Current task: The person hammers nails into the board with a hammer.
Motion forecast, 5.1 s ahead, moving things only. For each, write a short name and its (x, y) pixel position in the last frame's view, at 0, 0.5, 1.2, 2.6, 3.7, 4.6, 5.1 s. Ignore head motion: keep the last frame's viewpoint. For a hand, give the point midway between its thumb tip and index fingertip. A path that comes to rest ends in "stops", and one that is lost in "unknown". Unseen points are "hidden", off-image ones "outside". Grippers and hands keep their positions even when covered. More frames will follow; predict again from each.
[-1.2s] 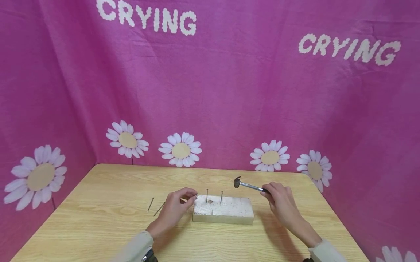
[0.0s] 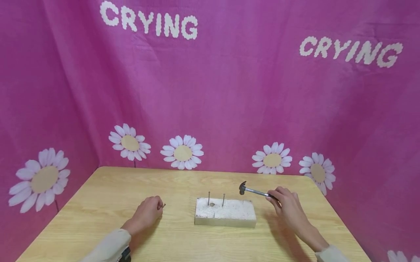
dark metal nail: (162, 207) (169, 213) (194, 191) (235, 196) stops
left hand: (166, 205) (170, 212) (199, 187) (241, 193) stops

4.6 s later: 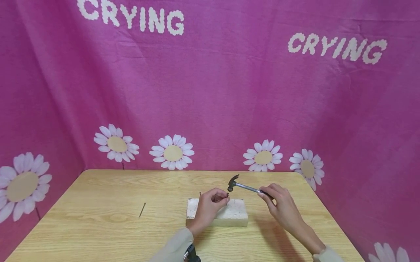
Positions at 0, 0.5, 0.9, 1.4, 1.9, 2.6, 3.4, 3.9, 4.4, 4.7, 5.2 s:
small claw hammer: (248, 188) (246, 188) (247, 186) (247, 184) (245, 183) (247, 180) (248, 178) (248, 180) (245, 189) (249, 178) (245, 189)

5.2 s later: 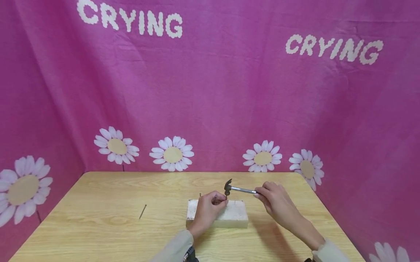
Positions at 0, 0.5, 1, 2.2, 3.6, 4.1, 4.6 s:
small claw hammer: (244, 190) (243, 189) (246, 186) (239, 184) (244, 175) (240, 182) (241, 189)

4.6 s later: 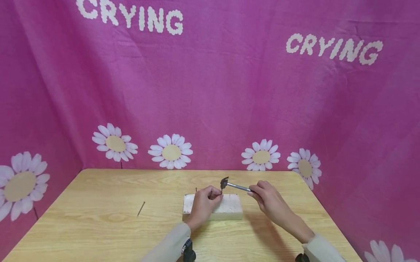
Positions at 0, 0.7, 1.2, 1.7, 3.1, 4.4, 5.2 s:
small claw hammer: (240, 187) (242, 179) (247, 177) (251, 175) (250, 182) stops
dark metal nail: (141, 209) (141, 209) (141, 209) (141, 209) (141, 208) (178, 190) (228, 189)
left hand: (225, 193) (225, 188) (222, 181) (197, 173) (145, 205) (182, 185) (231, 186)
right hand: (250, 187) (253, 183) (257, 180) (261, 180) (260, 187) stops

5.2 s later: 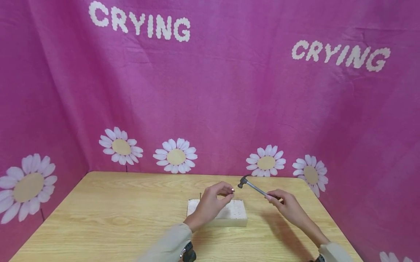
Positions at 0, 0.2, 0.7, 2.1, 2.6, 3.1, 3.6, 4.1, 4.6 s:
dark metal nail: (232, 194) (238, 199) (237, 202) (240, 195) (237, 199) stops

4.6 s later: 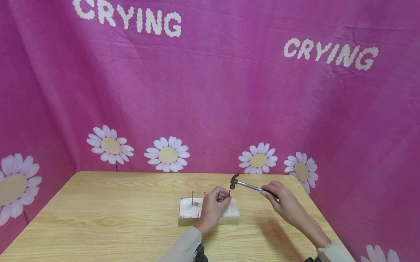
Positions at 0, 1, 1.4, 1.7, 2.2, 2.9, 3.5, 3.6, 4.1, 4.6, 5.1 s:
small claw hammer: (249, 186) (248, 185) (249, 182) (248, 189) (248, 182) (249, 189) (252, 175) (248, 184) (247, 190) (249, 188) (250, 179)

